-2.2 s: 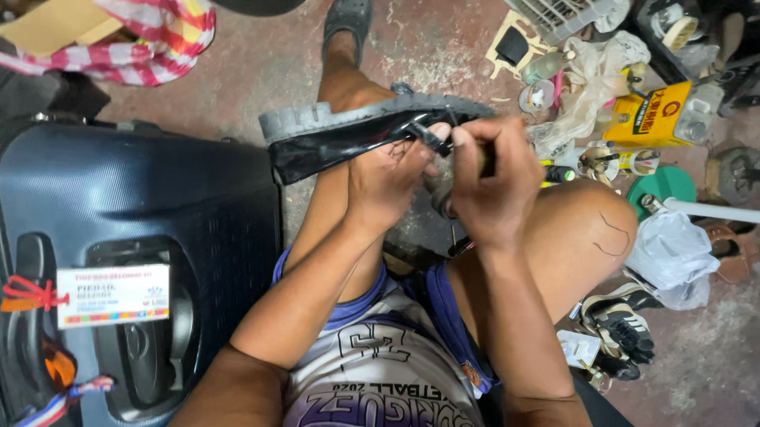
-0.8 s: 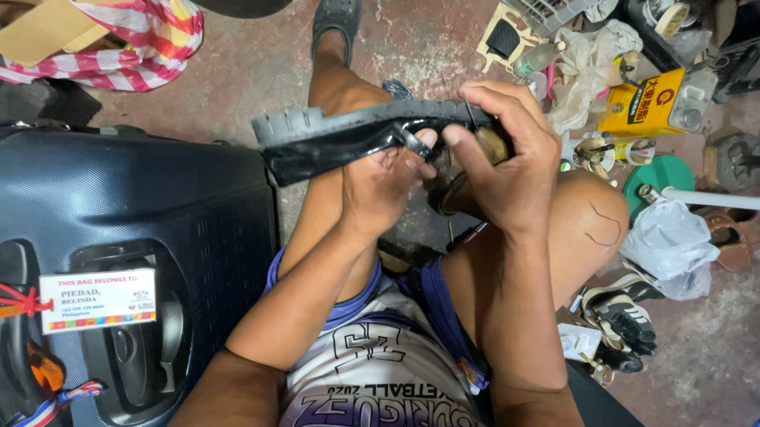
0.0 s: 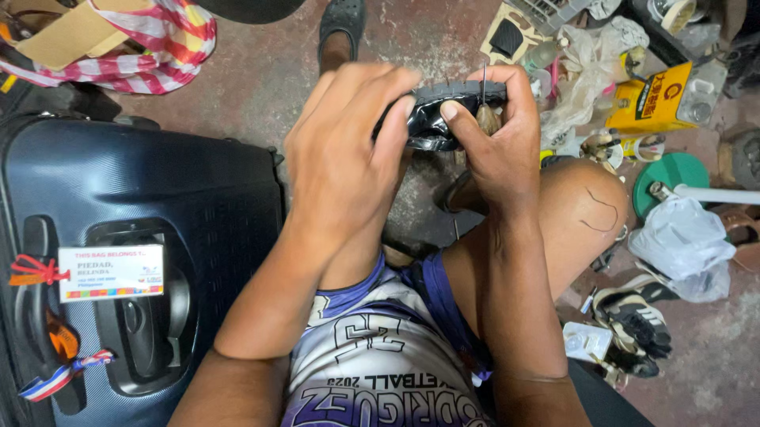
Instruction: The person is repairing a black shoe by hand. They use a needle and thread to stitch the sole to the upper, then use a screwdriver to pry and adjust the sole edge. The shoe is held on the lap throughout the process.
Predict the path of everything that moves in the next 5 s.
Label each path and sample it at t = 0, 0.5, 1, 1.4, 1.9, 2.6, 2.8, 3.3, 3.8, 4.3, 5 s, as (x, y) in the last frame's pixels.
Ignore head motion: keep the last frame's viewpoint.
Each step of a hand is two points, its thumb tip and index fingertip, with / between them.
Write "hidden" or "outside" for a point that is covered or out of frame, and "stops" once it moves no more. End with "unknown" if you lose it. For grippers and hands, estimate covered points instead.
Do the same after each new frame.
black shoe with gray sole: (422, 119) (448, 125) (459, 127) (448, 131) (429, 139) (441, 130) (430, 126) (434, 125) (436, 120) (439, 111) (448, 112)
wooden-handled stitching awl: (487, 116) (496, 132) (497, 134) (500, 130) (496, 134) (497, 126) (500, 129) (501, 127) (534, 156) (513, 153) (504, 154)
left hand: (407, 104)/(409, 76) (453, 116)/(451, 88) (457, 111)/(449, 89) (453, 112)/(458, 87) (446, 124)/(437, 97) (451, 107)/(444, 81) (436, 119)/(448, 87) (424, 131)/(420, 82) (423, 122)/(421, 90) (424, 127)/(418, 91) (435, 132)/(427, 90)
right hand: (446, 109)/(473, 87) (453, 114)/(496, 90) (457, 118)/(499, 93) (457, 113)/(499, 98) (451, 122)/(485, 102) (450, 113)/(481, 98) (452, 114)/(480, 97) (455, 122)/(479, 92) (476, 135)/(500, 108) (469, 135)/(487, 124) (464, 129)/(486, 131)

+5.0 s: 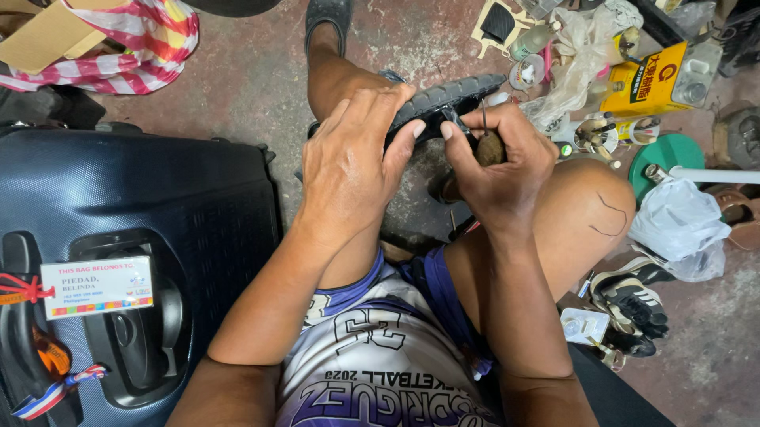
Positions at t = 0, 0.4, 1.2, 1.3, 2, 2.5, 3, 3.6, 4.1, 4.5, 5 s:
black shoe with gray sole: (430, 107) (436, 104) (439, 100) stops
left hand: (417, 128)/(407, 86) (422, 133)/(420, 83) (425, 126)/(422, 81) (425, 127)/(422, 83) (428, 129)/(425, 82) (428, 132)/(425, 83) (426, 132)/(422, 85) (427, 133)/(424, 87) (429, 130)/(427, 82) (427, 126)/(428, 82) (433, 123)/(438, 85)
right hand: (448, 123)/(470, 123) (452, 119)/(472, 112) (456, 119)/(474, 113) (457, 119)/(474, 113) (463, 119)/(476, 111) (461, 120)/(476, 116) (461, 124)/(477, 122) (456, 121)/(478, 122) (455, 118)/(478, 122) (463, 118)/(475, 120) (454, 120)/(470, 114)

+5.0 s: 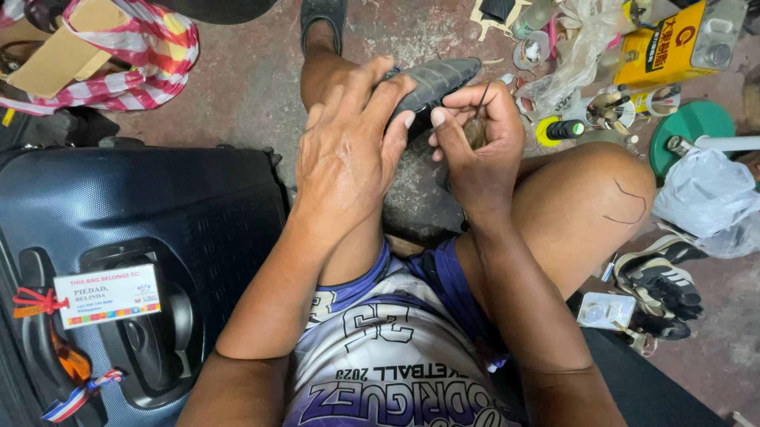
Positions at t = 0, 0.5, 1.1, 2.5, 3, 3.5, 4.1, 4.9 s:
black shoe with gray sole: (423, 90) (424, 89) (417, 84) (339, 99) hidden hidden (487, 113) (489, 119)
wooden-handled stitching awl: (475, 129) (469, 131) (462, 130) hidden (531, 148) stops
red-handled screwdriver: hidden hidden hidden (507, 178) (502, 180) (515, 174) (551, 219) (512, 199)
left hand: (409, 115)/(409, 76) (408, 113)/(424, 56) (410, 112)/(414, 60) (328, 92)/(333, 79) unknown
right hand: (437, 108)/(453, 101) (426, 112)/(449, 105) (422, 113)/(443, 105) (500, 169)/(499, 166) (508, 168)/(513, 176) (511, 173)/(512, 175) (559, 224)/(560, 203) (508, 197)/(515, 167)

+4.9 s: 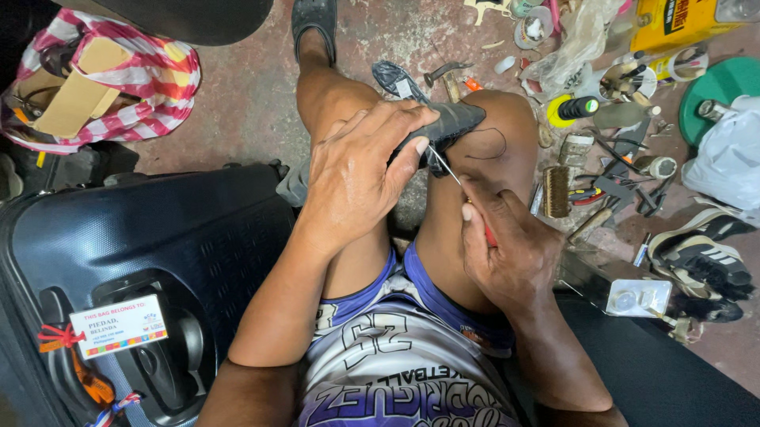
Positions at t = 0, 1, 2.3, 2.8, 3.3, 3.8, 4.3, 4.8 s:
black shoe with gray sole: (432, 130) (437, 122) stops
red-handled screwdriver: (473, 206) (477, 195) (475, 186) (479, 187) (476, 181) (473, 178) (478, 170) (473, 175)
right hand: (470, 203)/(470, 174) (477, 202)/(474, 168) (483, 200)/(469, 168) (479, 194)/(474, 166) (479, 188)/(472, 164) (475, 192)/(465, 158) (484, 191)/(467, 153) (479, 194)/(467, 159)

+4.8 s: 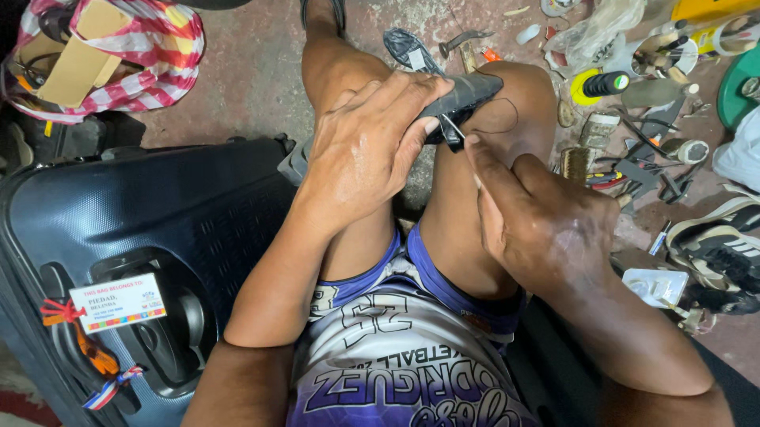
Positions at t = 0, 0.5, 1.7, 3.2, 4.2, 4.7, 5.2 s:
right hand: (488, 182)/(476, 143) (501, 175)/(486, 136) (501, 175)/(481, 135) (503, 175)/(484, 140) (501, 173)/(480, 138) (491, 177)/(477, 134) (496, 178)/(478, 141)

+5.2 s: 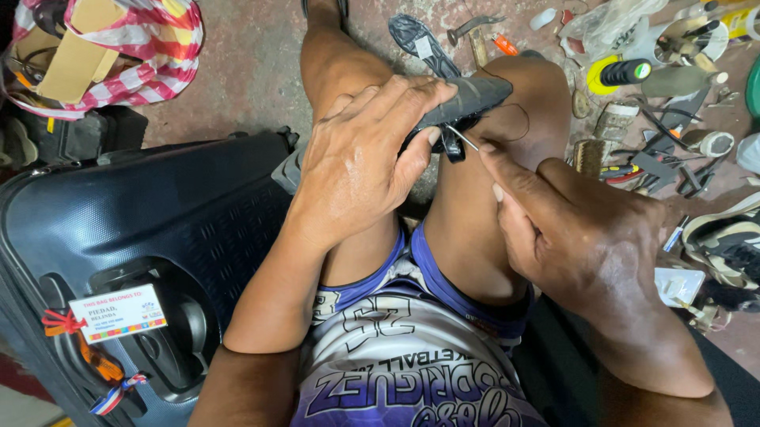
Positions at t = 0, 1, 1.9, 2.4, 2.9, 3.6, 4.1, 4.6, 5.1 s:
black shoe with gray sole: (458, 104) (459, 115) (456, 115) (457, 114) (456, 112) (459, 116) (458, 118) (463, 115) (441, 120)
red-handled screwdriver: (496, 166) (494, 169) (493, 164) (494, 172) (483, 162) (497, 172) (490, 165) (490, 160) (486, 129)
left hand: (427, 135)/(442, 88) (431, 143)/(444, 97) (428, 148)/(441, 102) (428, 141)/(443, 97) (427, 139)/(440, 98) (429, 142)/(442, 103) (432, 146)/(441, 105) (429, 146)/(448, 102) (421, 153)/(439, 104)
right hand: (503, 187)/(484, 150) (503, 188)/(489, 159) (519, 195)/(497, 160) (512, 192)/(496, 163) (492, 186)/(484, 162) (509, 194)/(501, 162) (501, 181)/(492, 159) (506, 190)/(496, 166) (508, 139)/(501, 128)

